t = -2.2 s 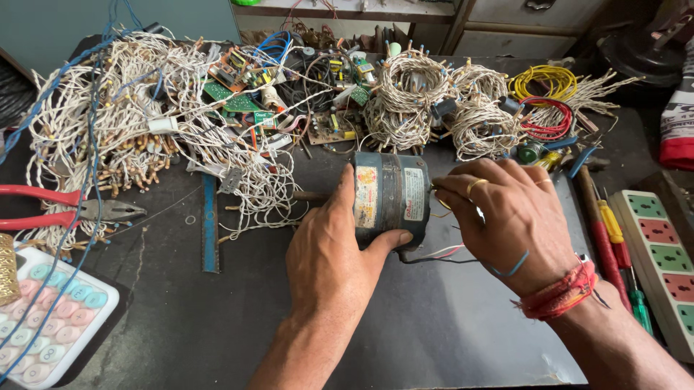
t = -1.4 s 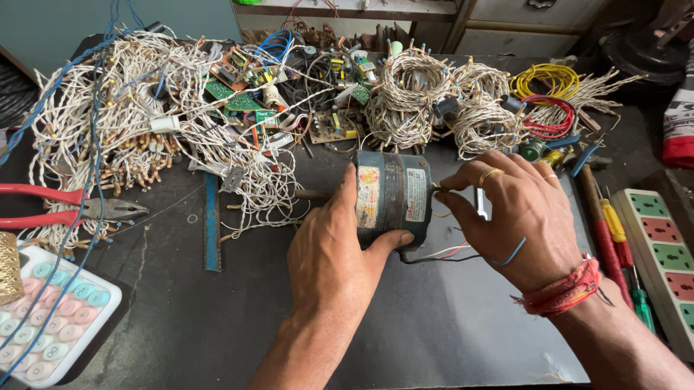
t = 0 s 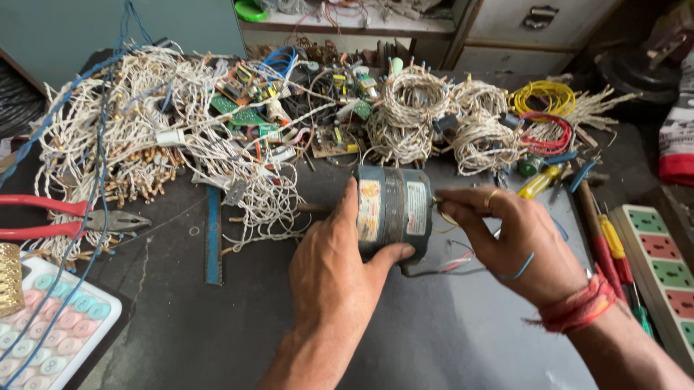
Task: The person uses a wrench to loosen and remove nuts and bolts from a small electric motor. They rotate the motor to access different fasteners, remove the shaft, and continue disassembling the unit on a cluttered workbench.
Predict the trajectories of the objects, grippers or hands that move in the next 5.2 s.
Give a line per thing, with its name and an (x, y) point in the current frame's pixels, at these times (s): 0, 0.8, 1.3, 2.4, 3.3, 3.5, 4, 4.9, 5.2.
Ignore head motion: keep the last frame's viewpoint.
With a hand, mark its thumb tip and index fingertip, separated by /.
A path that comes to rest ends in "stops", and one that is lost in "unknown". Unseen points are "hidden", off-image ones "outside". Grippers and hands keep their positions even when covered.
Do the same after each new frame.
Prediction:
small metal nut: (437, 198) (438, 199) (439, 201) (439, 202) (440, 201) (441, 202) (439, 201) (453, 191) hidden
left hand: (410, 254)/(348, 178) (410, 253)/(348, 177) (410, 254)/(348, 178) (409, 252)/(349, 176) (409, 252)/(350, 176) (409, 252)/(350, 177) (409, 252)/(350, 177) (409, 250)/(348, 176) (382, 205)/(350, 184)
right hand: (449, 213)/(444, 197) (459, 196)/(444, 199) (457, 201)/(444, 207) (460, 210)/(449, 205) (461, 208)/(449, 199) (459, 200)/(446, 204) (464, 197)/(449, 196) (469, 194)/(456, 196) (462, 205)/(448, 200)

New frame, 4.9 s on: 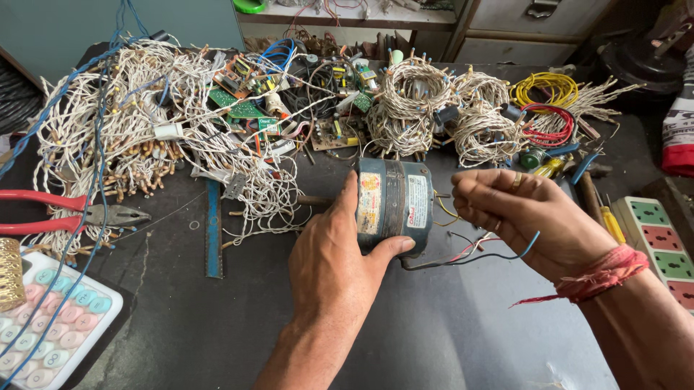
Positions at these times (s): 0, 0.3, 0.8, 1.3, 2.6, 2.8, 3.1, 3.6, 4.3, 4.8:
left hand: (410, 246)/(348, 171) (382, 201)/(350, 179) (362, 202)/(352, 199) (358, 200)/(352, 203) (352, 193)/(343, 202) (349, 185)/(340, 205) (348, 185)/(339, 203) (343, 180)/(334, 206) (339, 180)/(331, 206) (345, 182)/(335, 201)
right hand: (471, 190)/(458, 191) (464, 201)/(450, 196) (451, 206)/(436, 205) (453, 207)/(439, 205) (451, 202)/(436, 211) (452, 205)/(437, 212) (451, 203)/(436, 209) stops

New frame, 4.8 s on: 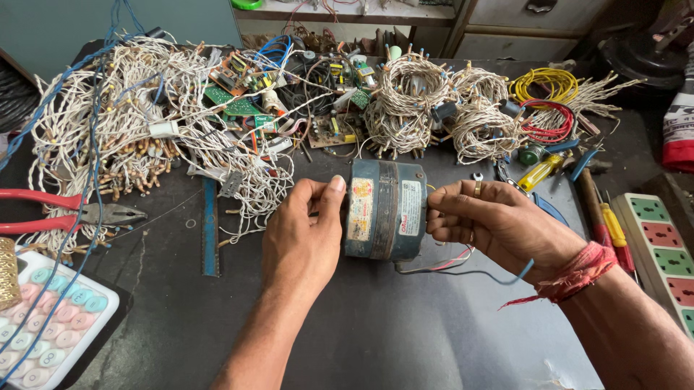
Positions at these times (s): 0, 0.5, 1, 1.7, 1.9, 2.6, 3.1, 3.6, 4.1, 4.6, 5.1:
small metal nut: hidden (518, 193) (539, 228) (544, 222) stops
left hand: (339, 180)/(330, 199) (343, 183)/(336, 200) (342, 184)/(345, 194) (339, 185)/(348, 194) (337, 184)/(346, 193) (337, 200)/(330, 187) (319, 198)/(313, 186) (324, 185)/(328, 209) (313, 173)/(305, 209) (326, 196)/(338, 188) (319, 199)/(318, 188)
right hand: (450, 197)/(436, 206) (528, 197)/(526, 194) (542, 234)/(548, 224) (371, 268)/(389, 159) (375, 270)/(390, 163) (377, 272)/(388, 168) stops

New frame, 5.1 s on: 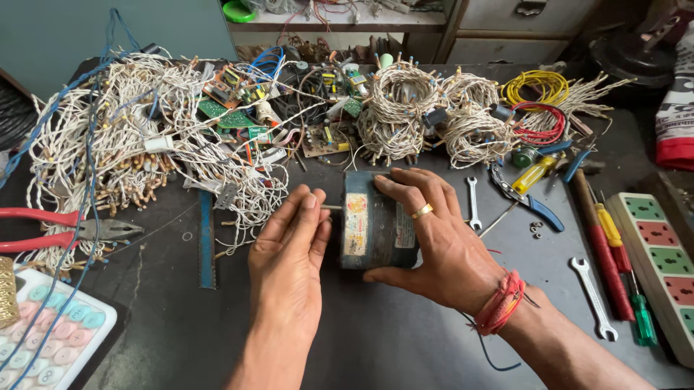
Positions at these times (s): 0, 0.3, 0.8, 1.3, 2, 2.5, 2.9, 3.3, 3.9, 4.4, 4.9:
blue electric motor: (378, 220) (381, 221) (380, 221) (387, 218) (382, 219) (378, 215) (381, 209) (380, 208) (383, 205) (355, 192) (355, 190)
long metal bolt: (329, 207) (333, 211) (333, 215) (411, 259) (435, 248) (426, 237) (419, 227) (418, 234) (408, 229) (415, 284) (516, 212)
left hand: (311, 206)/(310, 195) (316, 209)/(313, 196) (318, 218)/(319, 208) (410, 267)/(404, 266) (407, 252)/(343, 174) (402, 259)/(378, 168) (401, 244)/(406, 190) (400, 246)/(405, 189) (402, 243)/(401, 181) (381, 223)/(374, 165) (374, 225)/(369, 162)
right hand: (369, 279)/(379, 176) (372, 280)/(380, 178) (381, 282)/(374, 179) (420, 281)/(416, 168) (428, 235)/(417, 193) (413, 221)/(425, 255) (430, 224)/(443, 268) (433, 255)/(432, 281) (425, 247)/(426, 246) (464, 311)/(469, 341) (544, 232)/(539, 248)

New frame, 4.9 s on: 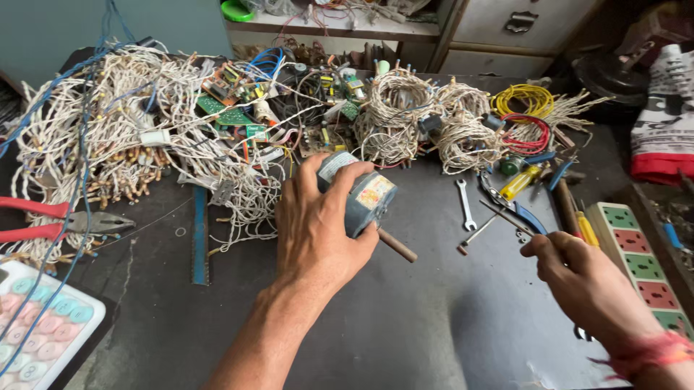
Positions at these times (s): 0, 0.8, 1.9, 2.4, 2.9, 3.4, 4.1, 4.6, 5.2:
blue electric motor: (352, 194) (351, 207) (359, 229) (360, 216) (376, 231) (373, 229) (377, 221) stops
small silver wrench: (465, 205) (465, 205) (465, 205) (465, 205) (465, 205) (465, 205) (465, 205) (461, 205) (516, 154)
long metal bolt: (505, 218) (512, 261) stops
left hand: (370, 228)/(367, 167) (375, 263)/(336, 157) (331, 229)/(335, 192) (366, 257)/(302, 225) (357, 200)/(321, 183) (370, 216)/(324, 169) (388, 267)/(333, 160) stops
right hand: (530, 238)/(525, 253) (412, 250)/(417, 220) (383, 293)/(395, 223) (377, 287)/(403, 211) (418, 224)/(434, 201) (478, 190)/(511, 153) (489, 233)/(487, 230) (457, 226)/(476, 206) (514, 188)/(522, 182)

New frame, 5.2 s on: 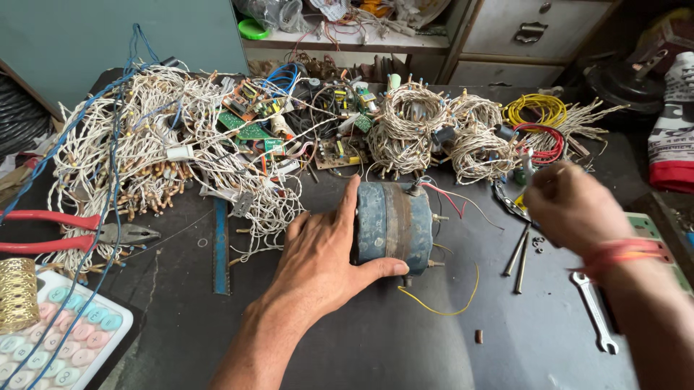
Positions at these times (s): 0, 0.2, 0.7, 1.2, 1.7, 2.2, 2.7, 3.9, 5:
small silver wrench: (528, 165) (516, 186) (509, 217) (466, 215) (458, 203) (454, 201) (468, 203) (486, 206) (459, 203)
right hand: (527, 195)/(535, 189) (541, 181)/(530, 174) (511, 153)/(497, 184) (449, 164)/(449, 190) (438, 158)/(447, 186) (444, 146)/(443, 181) (440, 201)/(455, 202) (452, 225)/(463, 233) (432, 203)/(437, 226)

